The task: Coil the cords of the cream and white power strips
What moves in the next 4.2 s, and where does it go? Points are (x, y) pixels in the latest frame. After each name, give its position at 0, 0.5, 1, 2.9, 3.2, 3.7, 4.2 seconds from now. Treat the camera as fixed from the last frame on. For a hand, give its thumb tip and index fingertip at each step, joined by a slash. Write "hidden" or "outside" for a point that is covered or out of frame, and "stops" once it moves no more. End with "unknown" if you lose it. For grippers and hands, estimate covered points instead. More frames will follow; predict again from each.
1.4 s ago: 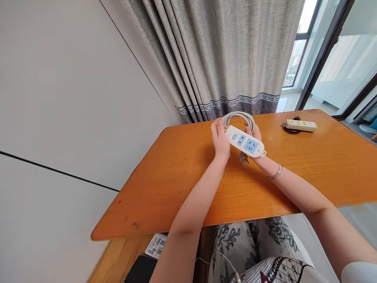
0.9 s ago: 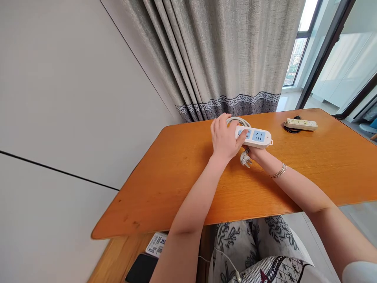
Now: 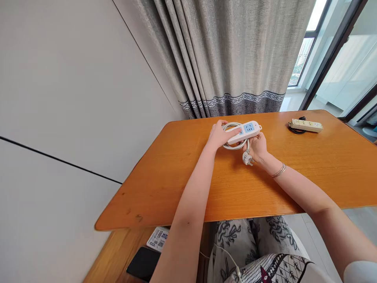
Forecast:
white power strip with white cord: (244, 132) (251, 129) (269, 143) (332, 148) (342, 152) stops
left hand: (239, 131)/(228, 124) (241, 128)/(232, 123) (246, 126)/(245, 135) (250, 161)/(251, 160) (250, 161)/(252, 160) (244, 157)/(244, 151) (245, 159)/(243, 151)
right hand: (253, 123)/(241, 130) (248, 126)/(248, 128) (261, 135)/(262, 137) (328, 136)/(331, 133) (301, 136)/(304, 126) (245, 162)/(245, 150) (245, 162)/(246, 150)

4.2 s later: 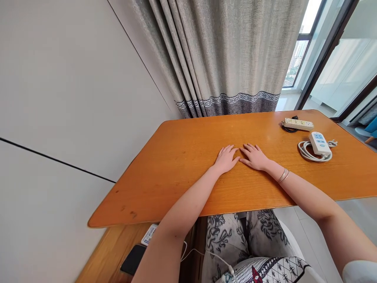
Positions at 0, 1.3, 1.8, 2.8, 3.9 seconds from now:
right hand: (239, 160)/(240, 148) (239, 159)/(240, 148) (239, 159)/(240, 148) (238, 159)/(240, 148) (312, 145)/(329, 145)

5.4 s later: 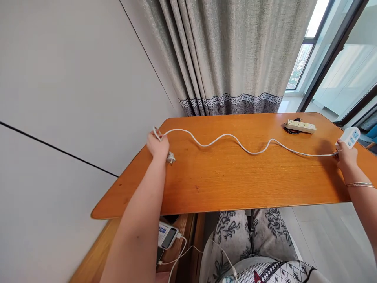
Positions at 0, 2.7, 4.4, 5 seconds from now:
cream power strip with black cord: (300, 127) (300, 127) (311, 129) (352, 152)
left hand: (165, 137)/(159, 131) (216, 147)/(214, 153) (207, 119)/(199, 104) (156, 108)/(162, 108)
right hand: (335, 141)/(344, 142) (334, 142)/(355, 141) (307, 136)/(309, 121) (345, 154)/(349, 148)

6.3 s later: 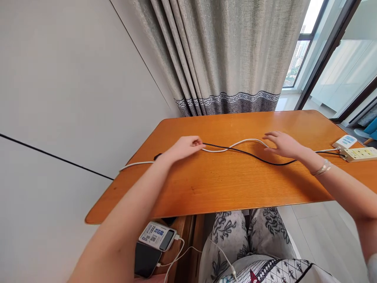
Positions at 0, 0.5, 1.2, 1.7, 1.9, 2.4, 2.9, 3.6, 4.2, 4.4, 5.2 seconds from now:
white power strip with white cord: (345, 142) (346, 143) (311, 145) (291, 146) (282, 147) (260, 144) (238, 150) (229, 141) (222, 122) hidden hidden
cream power strip with black cord: (361, 154) (362, 155) (320, 156) (296, 157) (286, 158) (261, 158) (233, 172) (232, 155) (232, 138) (234, 139) (252, 149)
left hand: (205, 147)/(200, 148) (227, 149)/(225, 149) (205, 137)/(203, 141) (255, 151)/(249, 140) (268, 158)/(265, 141) (250, 143)/(247, 146) (223, 136)/(219, 143) (206, 124)/(207, 132) (214, 101)/(214, 113) (226, 101)/(230, 116) (247, 136)/(243, 140)
right hand: (265, 149)/(262, 139) (242, 149)/(240, 147) (281, 66)/(283, 84) (263, 11)/(258, 44) (253, 23)/(243, 41) (304, 33)/(297, 37) unknown

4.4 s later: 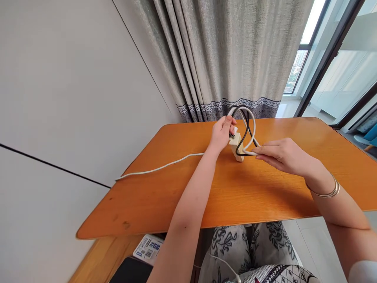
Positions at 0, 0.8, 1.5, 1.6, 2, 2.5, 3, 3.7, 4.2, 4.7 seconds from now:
white power strip with white cord: hidden hidden hidden hidden hidden hidden (255, 158) (259, 158) (256, 158) (265, 166)
cream power strip with black cord: (237, 147) (256, 156) (247, 164) (249, 165) (251, 166) (254, 170) (236, 173) (242, 171) (242, 169) (250, 176)
left hand: (231, 111)/(234, 125) (251, 146)/(247, 149) (241, 142)/(238, 142) (241, 141)/(238, 142) (244, 141)/(245, 135) (251, 145)/(248, 146) (240, 124)/(238, 133) (251, 167)/(254, 122) (243, 146)/(249, 127) (240, 126)/(253, 127)
right hand: (258, 156)/(251, 157) (257, 112)/(256, 114) (245, 132)/(245, 131) (245, 133)/(245, 127) (246, 128)/(254, 117) (246, 132)/(248, 127) (242, 131)/(240, 127) (252, 120)/(251, 122) (257, 120)/(253, 124) (272, 121)/(257, 116)

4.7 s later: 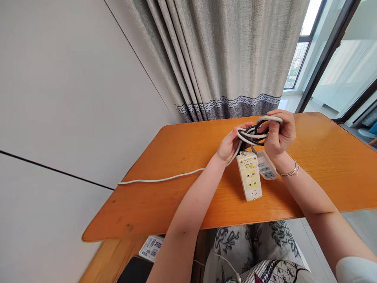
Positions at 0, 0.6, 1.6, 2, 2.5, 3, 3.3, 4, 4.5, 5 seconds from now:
white power strip with white cord: (266, 166) (278, 142) hidden hidden (262, 169) (264, 157) (265, 158) (265, 160) hidden hidden
cream power strip with black cord: (250, 176) (266, 148) (262, 170) (254, 192) (261, 198) (250, 165) (250, 169) (255, 166) (261, 164) (253, 167)
left hand: (238, 125)/(252, 125) (217, 148)/(212, 151) (230, 129)/(228, 121) (244, 127)/(239, 137) (239, 132)/(249, 120) (227, 124)/(249, 120) (251, 149)/(256, 136) (244, 141)/(247, 135) (234, 123)/(251, 148) (230, 127)/(263, 139)
right hand: (271, 119)/(256, 114) (319, 96)/(313, 91) (295, 102)/(287, 103) (258, 118)/(252, 121) (241, 131)/(239, 135) (279, 97)/(277, 100) (285, 96)/(280, 99) (291, 94)/(285, 96) (285, 99)/(279, 100) (286, 98)/(282, 97)

